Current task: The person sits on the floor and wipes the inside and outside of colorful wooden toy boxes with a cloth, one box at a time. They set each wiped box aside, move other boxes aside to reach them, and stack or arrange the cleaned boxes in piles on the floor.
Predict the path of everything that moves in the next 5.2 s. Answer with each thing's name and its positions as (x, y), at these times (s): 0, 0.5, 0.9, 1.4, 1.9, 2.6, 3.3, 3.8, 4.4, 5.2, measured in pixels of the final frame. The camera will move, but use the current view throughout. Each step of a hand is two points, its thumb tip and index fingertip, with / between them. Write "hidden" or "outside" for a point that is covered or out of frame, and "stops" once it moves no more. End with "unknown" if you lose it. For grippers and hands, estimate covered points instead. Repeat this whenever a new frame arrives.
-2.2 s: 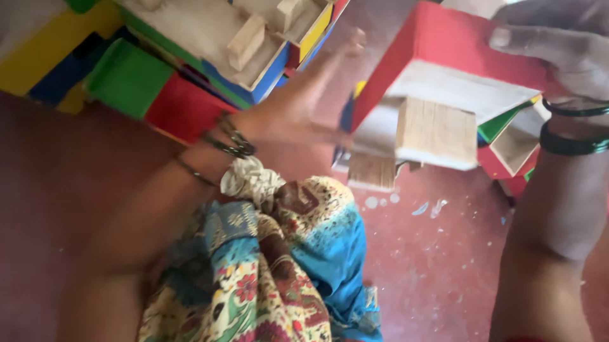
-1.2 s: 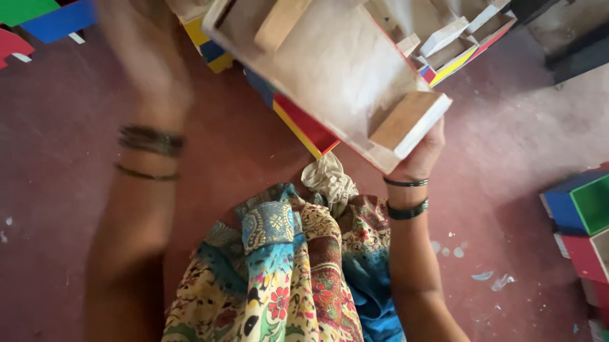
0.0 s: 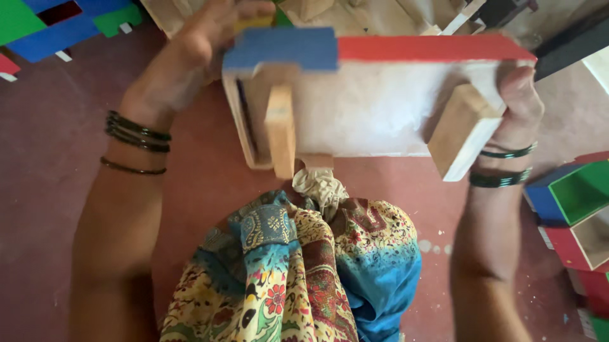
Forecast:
red and blue wooden toy box with green end: (371, 105) (375, 95) (313, 83) (297, 84) (298, 87) (287, 97) (320, 118) stops
blue wooden toy box with green inside: (571, 193) (571, 193) (571, 193) (571, 193) (571, 193) (571, 193) (571, 193) (571, 193) (581, 196) (466, 111)
red wooden toy box with unpainted inside: (582, 242) (582, 242) (582, 242) (582, 242) (582, 242) (582, 242) (582, 242) (594, 236) (595, 249) (530, 139)
left hand: (203, 53)/outside (334, 126)/(342, 46) (261, 48)/(262, 31) (283, 92)/(281, 84) (288, 94)/(282, 99) (270, 99)/(260, 105) (312, 107)/(301, 97) (496, 190)/(471, 182) (540, 210)/(553, 211) (435, 124)/(444, 117)
right hand: (520, 81)/(473, 49) (458, 67)/(449, 8) (367, 132)/(364, 99) (353, 126)/(340, 123) (352, 134)/(337, 131) (334, 139)/(331, 130) (396, 165)/(397, 156) (536, 236)/(568, 228) (538, 263)/(556, 262) (477, 172)/(489, 167)

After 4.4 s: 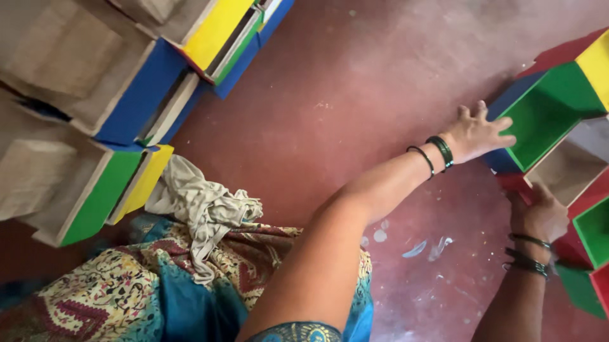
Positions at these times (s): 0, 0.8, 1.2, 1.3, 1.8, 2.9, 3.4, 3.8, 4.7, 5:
blue wooden toy box with green inside: (547, 109) (367, 37) (354, 40) (356, 41) (335, 50) stops
red wooden toy box with unpainted inside: (566, 171) (457, 64) (428, 50) (427, 51) (438, 101) (438, 101) (438, 101) (438, 101) hidden hidden
red wooden toy box with green inside and yellow top: (588, 228) (588, 228) (588, 228) (588, 228) (608, 216) (537, 201) (382, 152) (337, 131) (320, 137) (322, 134)
green wooden toy box with red inside: (588, 287) (588, 287) (588, 287) (588, 287) (588, 287) (566, 240) (442, 189) (398, 161) (384, 158) (386, 156)
left hand: (497, 137)/(515, 133) (344, 59)/(350, 48) (332, 61)/(338, 48) (332, 59)/(338, 46) (408, 125)/(431, 80) (481, 218)/(446, 160) (337, 188)/(341, 145) (302, 174)/(299, 114) (283, 169)/(284, 114) (285, 168)/(287, 113)
right hand: (506, 190)/(526, 184) (418, 104)/(431, 95) (399, 83)/(412, 78) (397, 82)/(412, 78) (515, 199)/(563, 182) (473, 245)/(489, 249) (360, 214)/(374, 215) (335, 197)/(340, 192) (304, 196)/(331, 167) (304, 192)/(333, 165)

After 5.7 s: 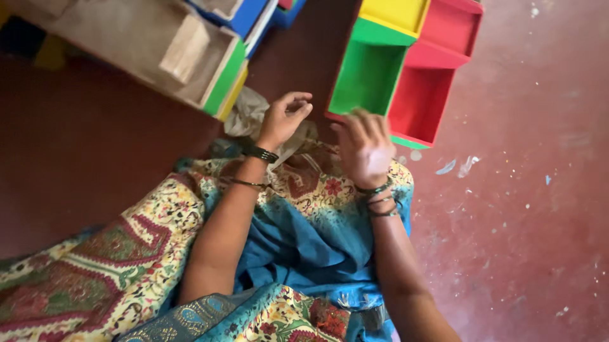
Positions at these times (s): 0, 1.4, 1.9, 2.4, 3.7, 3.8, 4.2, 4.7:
off-white wiping cloth: (247, 114) hidden outside outside (31, 167) (15, 150) outside (77, 100)
blue and green wooden toy box with yellow inside and red top: hidden hidden outside outside outside (26, 200) (8, 202) outside
left hand: (313, 103)/(313, 92) (19, 165)/(6, 146) (45, 175)/(42, 163) (43, 180)/(35, 166) (45, 213)/(44, 190) (34, 220)/(33, 196) (21, 222)/(16, 205) outside

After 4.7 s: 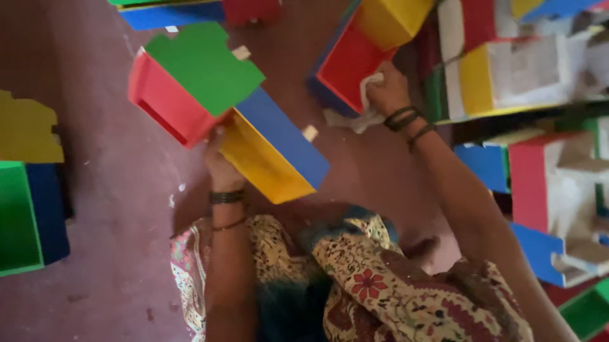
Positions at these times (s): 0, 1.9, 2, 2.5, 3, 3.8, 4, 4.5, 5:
off-white wiping cloth: (360, 109) (389, 94) (378, 98) (367, 93) (409, 108) (405, 159) (377, 143) (384, 190) (384, 190)
blue and green wooden toy box with yellow inside and red top: (228, 112) (282, 132) (286, 131) (283, 134) (289, 140) (276, 130) (282, 135) (295, 167) (295, 167)
blue wooden toy box with red inside and yellow top: (366, 48) (384, 146) stops
left hand: (233, 134)/(233, 119) (273, 131)/(274, 123) (275, 132)/(277, 124) (277, 134)/(266, 118) (275, 144)/(249, 152) (290, 200)/(286, 196) (296, 203)/(288, 195) (389, 246)/(396, 247) (390, 255)/(392, 249)
right hand: (367, 77)/(371, 68) (392, 84)/(403, 62) (374, 113)/(386, 74) (360, 97)/(361, 77) (429, 82)/(433, 84) (399, 131)/(406, 117) (366, 144)/(367, 121) (394, 165)/(385, 154) (511, 276)/(504, 253)

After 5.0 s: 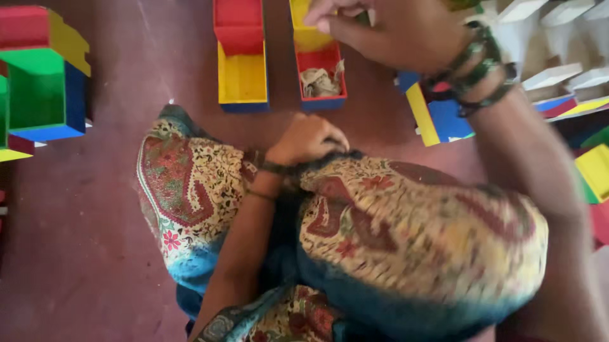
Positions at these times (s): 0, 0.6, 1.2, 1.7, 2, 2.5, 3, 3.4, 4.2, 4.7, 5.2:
off-white wiping cloth: (321, 82) (321, 82) (317, 87) (314, 122) (309, 121) (303, 102) (313, 80) (310, 34) (341, 19) (310, 41) (358, 13)
blue wooden toy box with red inside and yellow top: (317, 52) (317, 52) (317, 52) (310, 71) (310, 73) (310, 74) (312, 78) (310, 80) (312, 78) stops
left hand: (340, 150)/(344, 148) (329, 133)/(327, 135) (290, 109)/(289, 102) (294, 121)/(286, 94) (291, 124)/(281, 97) (291, 124)/(282, 97) (299, 123)/(283, 96) (294, 128)/(286, 99) stops
right hand: (346, 24)/(344, 16) (342, 43)/(338, 37) (307, 116)/(307, 104) (306, 147)/(305, 141) (310, 141)/(303, 131) (312, 108)/(304, 99) (323, 79)/(317, 56) (317, 60)/(306, 39) (342, 38)/(328, 26) (315, 67)/(296, 56) (359, 31)/(357, 12)

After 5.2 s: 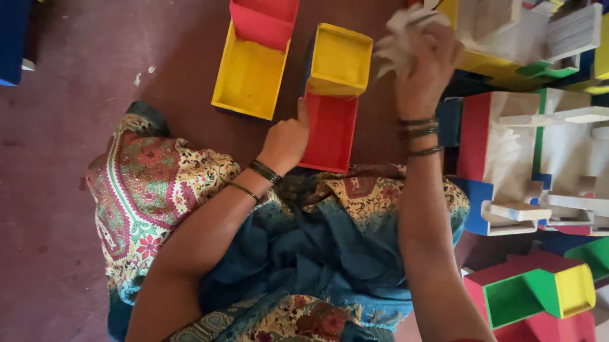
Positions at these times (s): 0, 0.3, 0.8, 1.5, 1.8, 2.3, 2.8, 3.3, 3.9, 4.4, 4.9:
off-white wiping cloth: (407, 36) (375, 58) (353, 153) (307, 104) (301, 114) (317, 133) (339, 115) (316, 107) (310, 132) (318, 107) (341, 89)
left hand: (297, 134)/(297, 97) (296, 130)/(297, 95) (301, 123)/(299, 90) (252, 87)/(257, 70) (225, 82)/(236, 64) (220, 79)/(233, 60) (279, 121)/(279, 101) (284, 133)/(279, 112) (273, 125)/(269, 115) (288, 163)/(285, 161) (309, 181)/(312, 167)
right hand: (400, 56)/(406, 36) (372, 73)/(372, 52) (352, 154)/(355, 156) (316, 132)/(316, 111) (308, 150)/(304, 139) (346, 131)/(337, 115) (356, 113)/(359, 92) (306, 132)/(310, 103) (308, 143)/(311, 122) (318, 111)/(324, 92) (372, 79)/(356, 64)

